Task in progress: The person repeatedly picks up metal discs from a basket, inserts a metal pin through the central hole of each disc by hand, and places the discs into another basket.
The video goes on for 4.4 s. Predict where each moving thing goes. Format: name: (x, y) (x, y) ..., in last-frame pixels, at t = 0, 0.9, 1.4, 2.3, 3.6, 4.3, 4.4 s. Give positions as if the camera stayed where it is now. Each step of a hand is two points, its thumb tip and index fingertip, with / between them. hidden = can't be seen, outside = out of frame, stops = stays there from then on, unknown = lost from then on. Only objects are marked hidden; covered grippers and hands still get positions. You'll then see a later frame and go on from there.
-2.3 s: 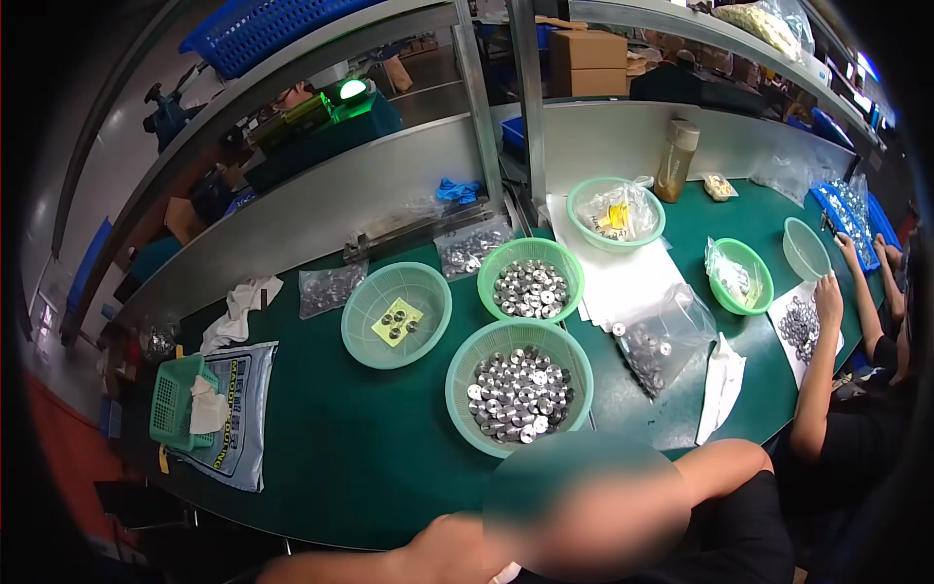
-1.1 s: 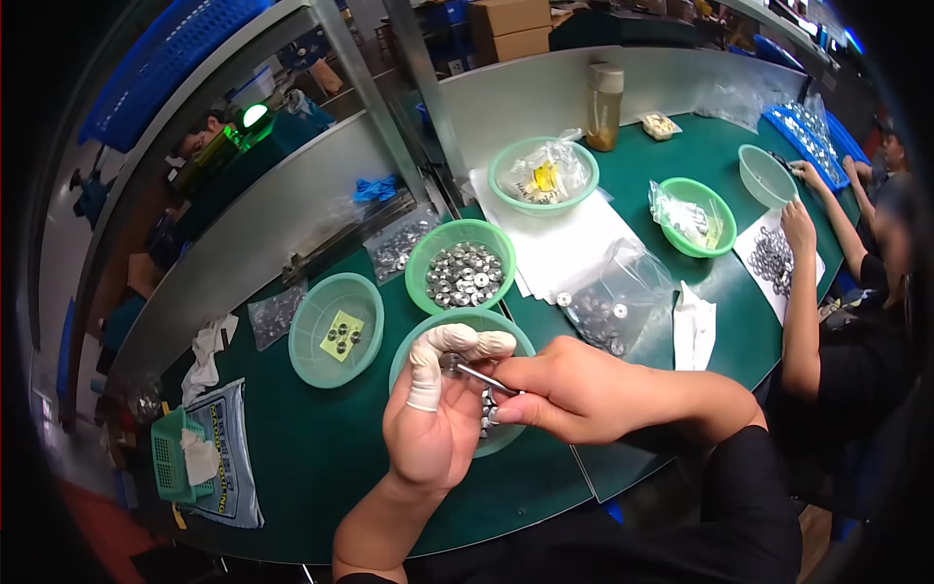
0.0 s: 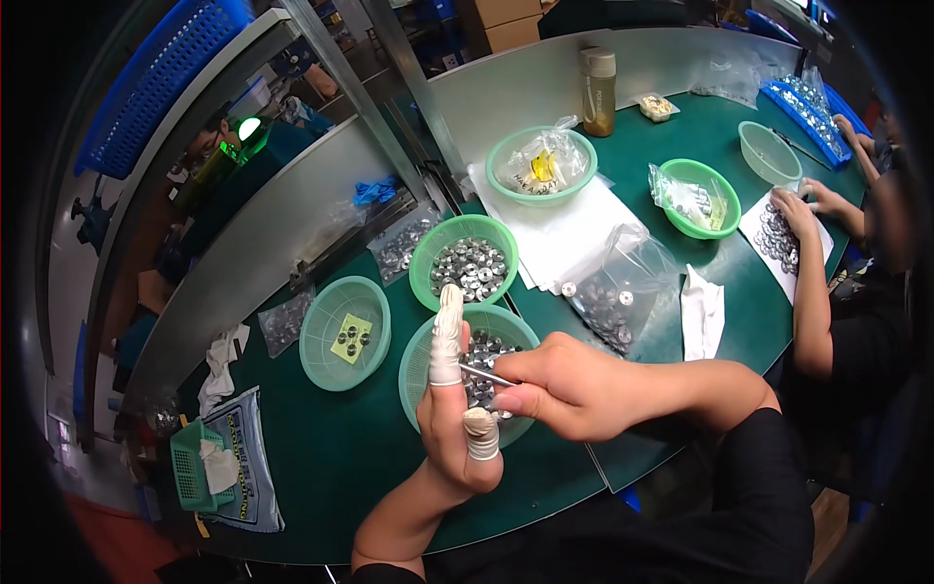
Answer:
left hand: (478, 417)/(444, 313) (490, 388)/(474, 359) (510, 397)/(477, 369) (513, 395)/(481, 384) (490, 371)/(480, 375) stops
right hand: (498, 408)/(524, 403) (507, 369)/(527, 378) (512, 374)/(523, 374) (510, 370)/(524, 367) (499, 362)/(520, 358) stops

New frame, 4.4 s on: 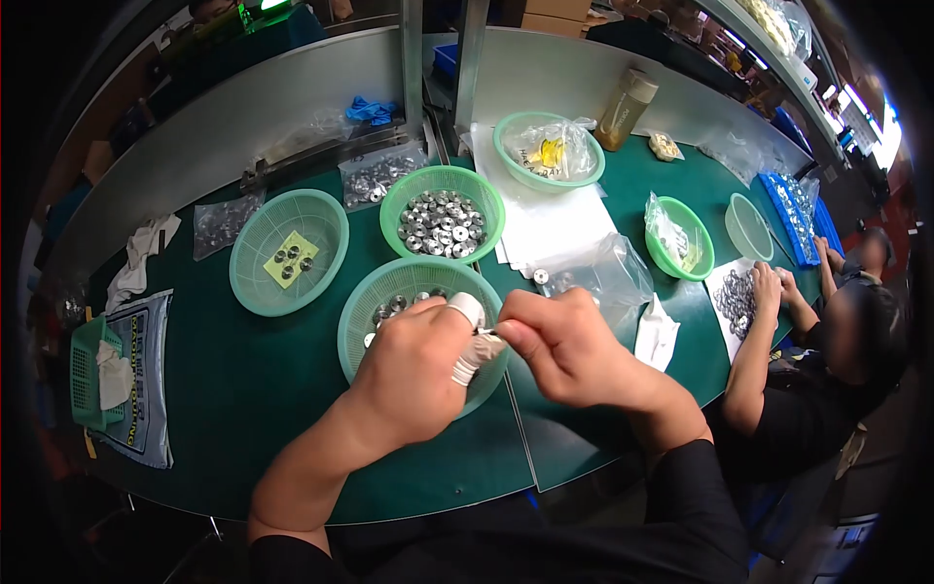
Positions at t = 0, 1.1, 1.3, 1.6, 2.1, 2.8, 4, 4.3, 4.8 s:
metal pin: (489, 331) (468, 554) (505, 527) (557, 483) (550, 425) (458, 331) (459, 315) (459, 327) (463, 308)
left hand: (484, 337)/(471, 333) (447, 564)/(417, 546) outside (346, 477)/(341, 494) (429, 256)/(420, 235) (437, 350)/(447, 336) (416, 314)/(427, 270) (405, 306)/(414, 282) (431, 324)/(436, 283)
right hand: (498, 334)/(514, 336) (494, 565)/(492, 541) outside/(513, 579) (567, 502)/(586, 487) (556, 440)/(561, 437) (466, 350)/(481, 343) (472, 337)/(494, 343) (470, 354)/(491, 353) (469, 330)/(499, 331)

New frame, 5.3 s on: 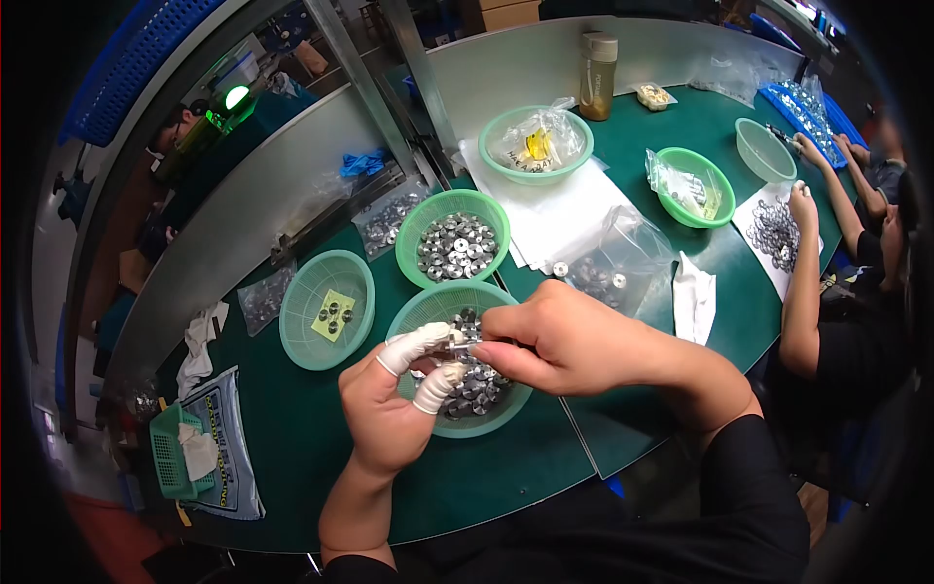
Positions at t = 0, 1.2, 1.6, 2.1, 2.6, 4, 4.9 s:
small metal disc: (442, 347) (384, 322) hidden hidden hidden hidden hidden
left hand: (456, 363)/(443, 329) (331, 293)/(378, 275) (441, 348)/(435, 319) (462, 399)/(470, 385) (442, 338)/(445, 325) (413, 333)/(430, 296) (331, 306)/(341, 280)
right hand: (483, 359)/(509, 356) (483, 349)/(483, 337) (481, 339)/(489, 331) (482, 338)/(492, 332) (482, 346)/(485, 337) (491, 337)/(486, 331) (482, 352)/(489, 347)

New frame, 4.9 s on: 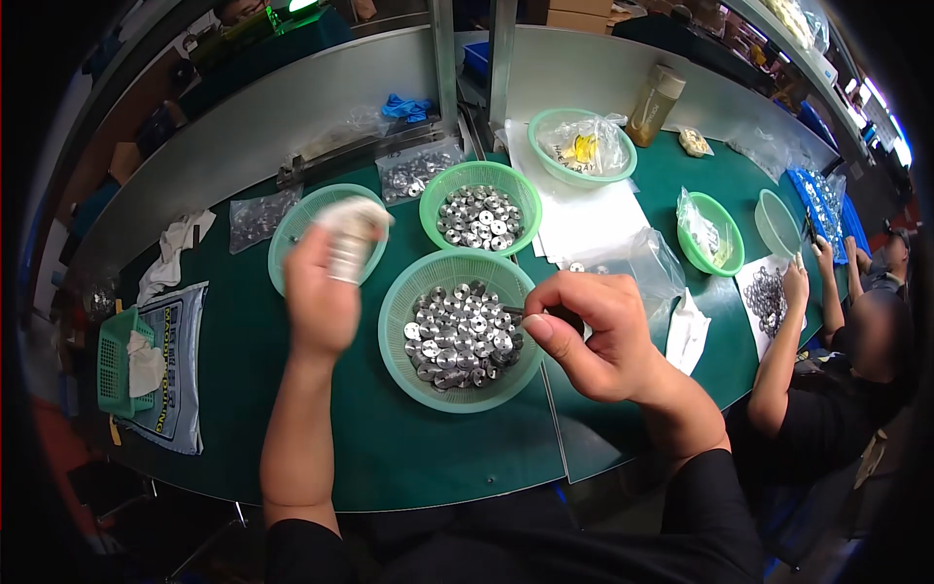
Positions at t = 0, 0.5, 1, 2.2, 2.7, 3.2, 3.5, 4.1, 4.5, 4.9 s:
metal pin: (515, 311) (519, 326) (513, 312) (500, 301) (503, 308) (506, 335) (507, 334) (506, 341) (510, 327) (502, 331)
small metal disc: hidden hidden hidden (482, 290) (483, 298) (476, 337) (477, 333) (473, 341) (484, 333) (482, 329)
left hand: (362, 233)/(376, 210) (461, 350)/(463, 334) (459, 346)/(470, 333) (470, 314)/(487, 282) (475, 326)/(482, 287) (496, 362)/(481, 319) (484, 346)/(479, 322) (481, 357)/(481, 331) (467, 343)/(475, 315) (480, 343)/(481, 329)
right hand: (529, 324)/(536, 321) (529, 326)/(535, 323) (530, 325)/(536, 324) (519, 336)/(520, 326) (527, 338)/(528, 330) (543, 336)/(537, 348) (542, 341)/(535, 349) (539, 344)/(535, 353) (525, 333)/(523, 325) (514, 332)/(522, 323)

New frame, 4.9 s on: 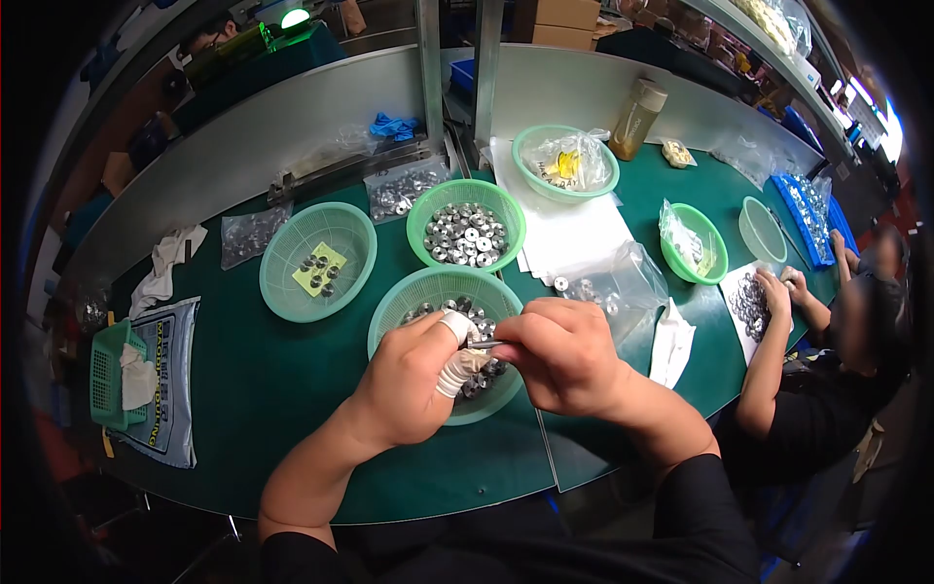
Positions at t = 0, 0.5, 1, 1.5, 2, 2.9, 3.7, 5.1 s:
metal pin: (486, 345) (487, 347) hidden hidden hidden hidden (560, 307) (493, 293)
left hand: (466, 357)/(467, 343) (472, 340)/(474, 363) (478, 329)/(495, 363) (449, 298)/(505, 334) (457, 305)/(499, 325) (512, 352)/(503, 331) (451, 240)/(444, 215) (458, 302)/(461, 276)
right hand: (498, 345)/(505, 336) (500, 347)/(504, 338) (500, 345)/(496, 329) (505, 355)/(491, 330) (495, 334)/(489, 309) (514, 327)/(514, 305) (571, 282)/(569, 262) (507, 337)/(505, 298)

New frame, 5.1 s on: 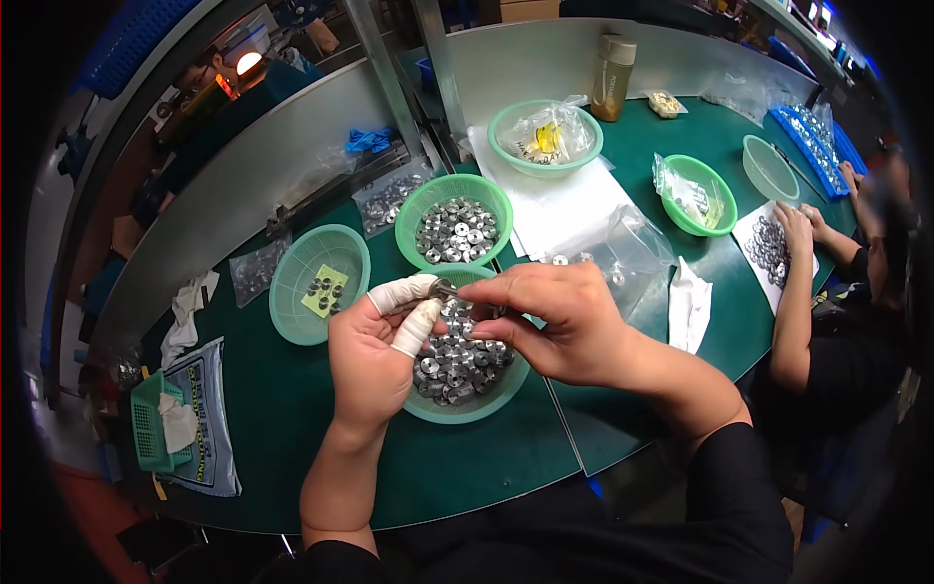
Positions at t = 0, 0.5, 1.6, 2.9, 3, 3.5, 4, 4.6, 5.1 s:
metal pin: (458, 292) (454, 295) (477, 326) (471, 334) (476, 338) (545, 220) (656, 258) hidden hidden
small metal disc: (442, 289) (443, 293) (445, 338) (453, 335) hidden hidden hidden hidden hidden
left hand: (433, 305)/(433, 278) (436, 311)/(435, 283) (459, 341)/(444, 311) (474, 352)/(458, 315) (475, 346)/(456, 310) (401, 274)/(423, 285) (410, 260)/(402, 216) (405, 262)/(392, 214) (373, 268)/(362, 224)
right hand: (482, 334)/(470, 296) (484, 333)/(472, 300) (500, 319)/(475, 318) (485, 338)/(475, 329) (484, 339)/(480, 338) (585, 239)/(573, 247) (719, 248)/(609, 208) (853, 319)/(817, 261) (876, 334)/(851, 277)

